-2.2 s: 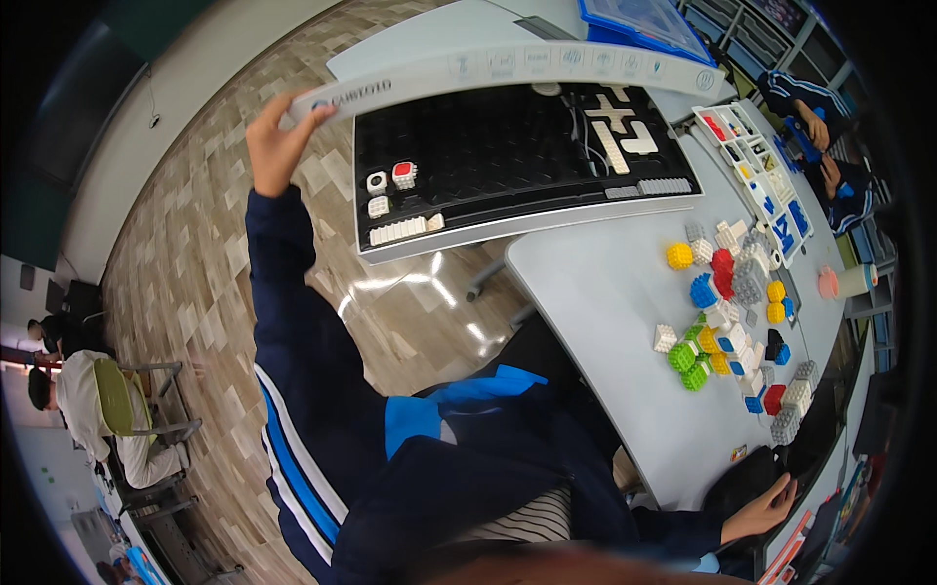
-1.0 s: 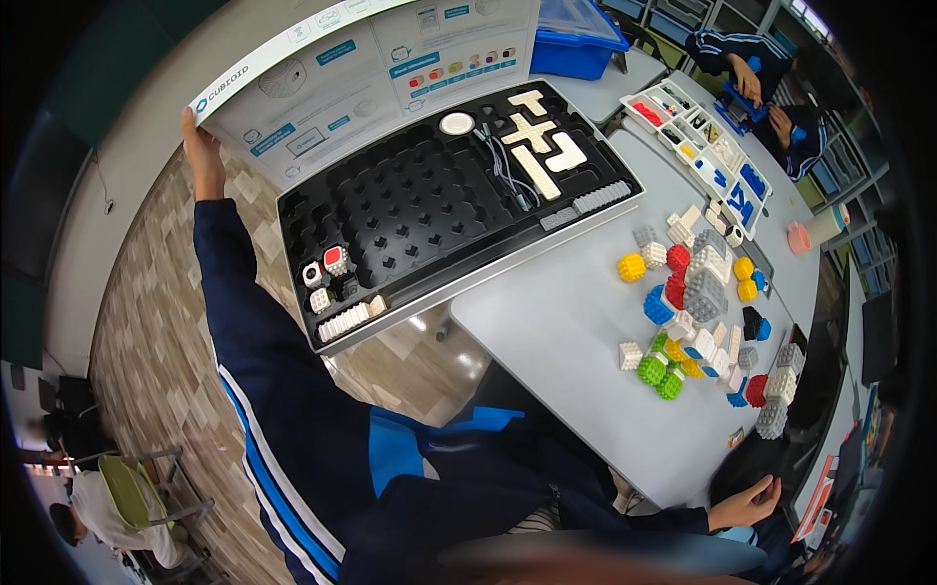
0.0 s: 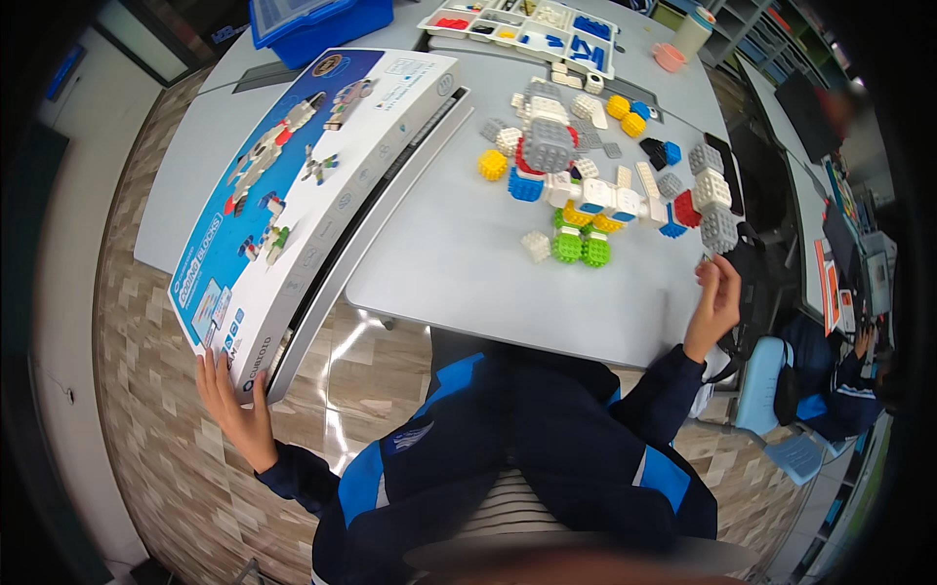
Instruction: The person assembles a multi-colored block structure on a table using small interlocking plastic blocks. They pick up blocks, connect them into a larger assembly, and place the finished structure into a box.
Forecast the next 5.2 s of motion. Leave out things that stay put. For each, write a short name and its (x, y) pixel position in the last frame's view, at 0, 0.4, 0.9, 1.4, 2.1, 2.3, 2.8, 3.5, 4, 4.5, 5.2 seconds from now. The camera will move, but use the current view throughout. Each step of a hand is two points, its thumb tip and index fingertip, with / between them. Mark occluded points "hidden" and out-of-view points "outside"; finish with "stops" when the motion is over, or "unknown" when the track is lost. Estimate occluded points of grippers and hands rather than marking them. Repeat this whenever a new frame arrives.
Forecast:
multi-colored block robot: (603, 197) (603, 197) (575, 214) (558, 265) (565, 262) stops
white studded rectangular plate: hidden hidden (536, 103) (536, 103) (536, 103) (536, 103) (522, 113) (522, 127) (521, 140) (528, 136) (528, 136)
yellow studded cube: (493, 165) (493, 165) (493, 165) (493, 165) (516, 154) (544, 156) (530, 168) stops
left hand: (249, 373)/(221, 352) (492, 253)/(456, 192) (540, 279)/(530, 224) (500, 312)/(507, 270) (494, 215)/(516, 167) (512, 187)/(541, 153) (534, 113)/(513, 85) (517, 113)/(516, 100) (507, 133)/(503, 112) (514, 114)/(501, 102) (295, 270)/(258, 219)
right hand: (711, 267)/(713, 256) (598, 270)/(614, 232) (575, 302)/(583, 250) (615, 262)/(619, 229) (589, 226)/(597, 203) (585, 229)/(595, 204) (589, 227)/(601, 204) (591, 227)/(601, 205) (592, 226)/(601, 204) (590, 227)/(599, 205) (598, 223)/(602, 196)

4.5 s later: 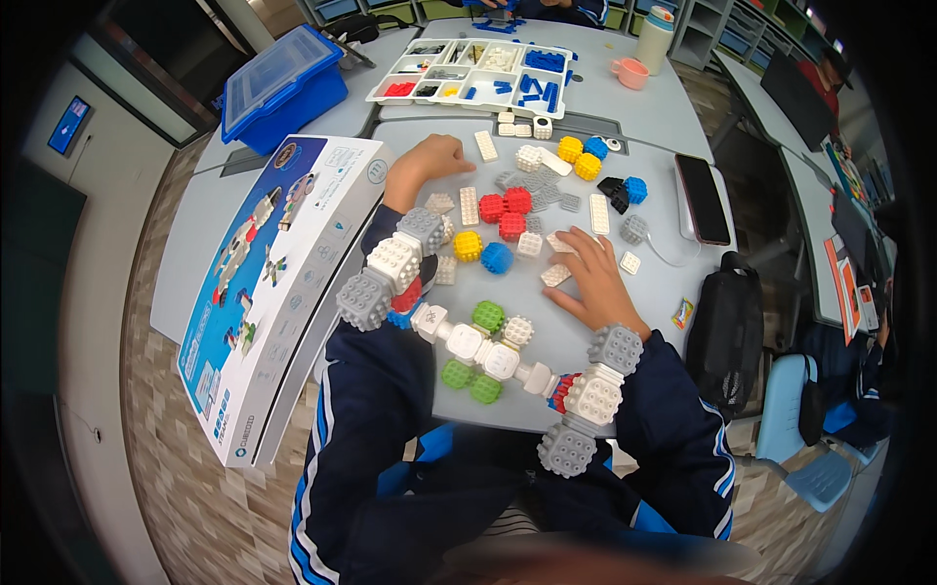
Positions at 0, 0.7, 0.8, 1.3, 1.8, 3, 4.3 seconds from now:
Cubroid box with hinged lid: (271, 275) (248, 287) (230, 286) (178, 240) (185, 212) stops
left hand: (468, 176)/(456, 165) (272, 355)/(236, 312) (250, 341)/(224, 309) (138, 259)/(138, 245) (115, 247)/(111, 239) (112, 241)/(104, 245) (122, 241)/(115, 252)
right hand: (549, 290)/(557, 264) (561, 282)/(561, 253) (562, 281)/(562, 252) (566, 282)/(565, 253) (560, 288)/(563, 258) (541, 292)/(548, 260) (589, 319)/(597, 289)

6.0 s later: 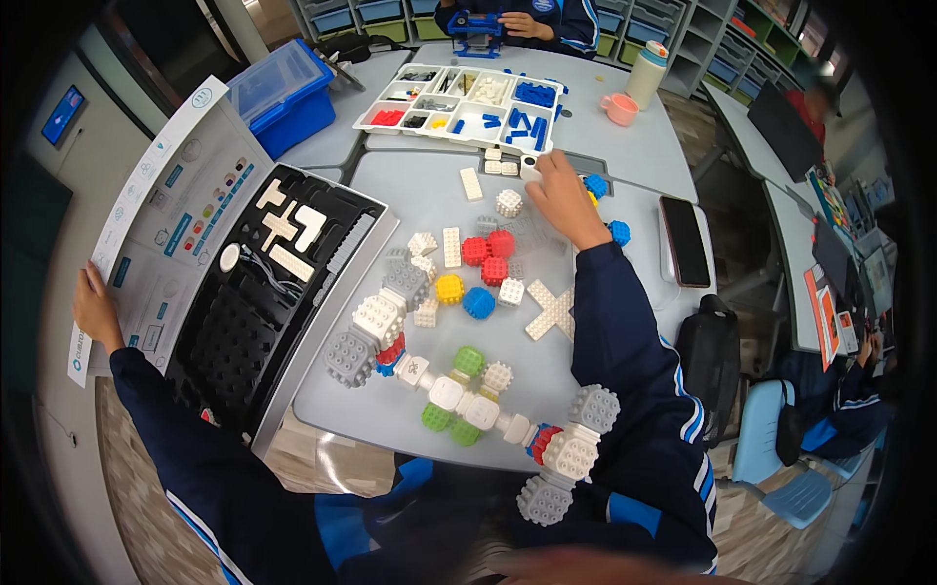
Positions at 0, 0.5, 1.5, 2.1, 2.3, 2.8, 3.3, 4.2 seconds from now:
Cubroid box with hinged lid: (168, 219) (174, 220) (170, 219) (174, 238) (172, 238) (178, 252) (176, 260) (178, 250)
smooth white rectangular piece: (501, 168) (508, 169) (493, 149) (500, 152) (492, 154) (501, 145) (509, 144) (508, 151)
right hand: (532, 190)/(537, 179) (518, 185)/(525, 176) (491, 155)/(489, 144) (504, 155)/(506, 146) (497, 160)/(498, 147) (497, 152)/(504, 135) (513, 151)/(517, 138) (505, 157)/(516, 151)

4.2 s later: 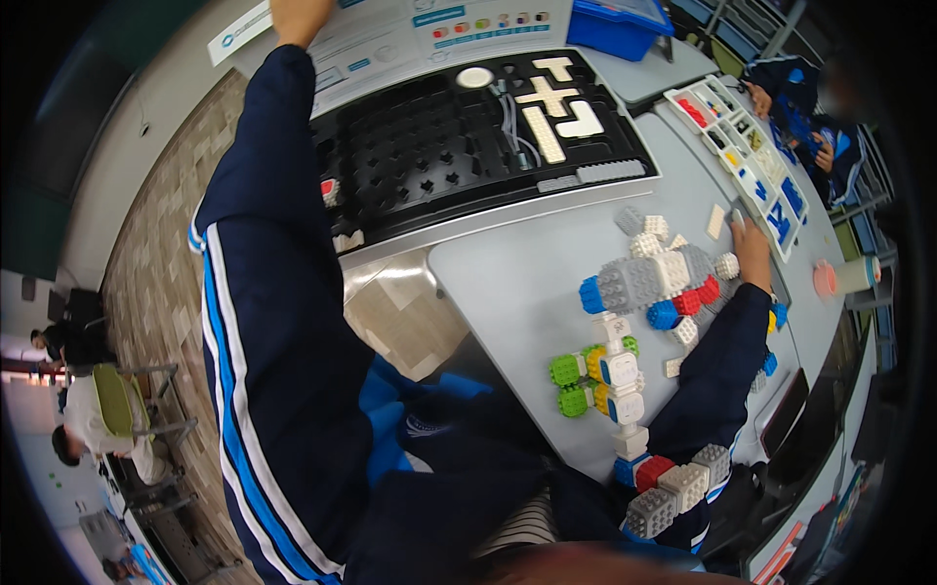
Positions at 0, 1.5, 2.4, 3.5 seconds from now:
Cubroid box with hinged lid: (417, 32) (428, 17) (423, 19) (430, 14)
smooth white rectangular piece: (736, 218) (682, 213) (581, 144) (577, 142)
right hand: (732, 221)/(741, 224) (692, 224)/(688, 197) (586, 138)/(604, 159) (705, 220)/(712, 198)

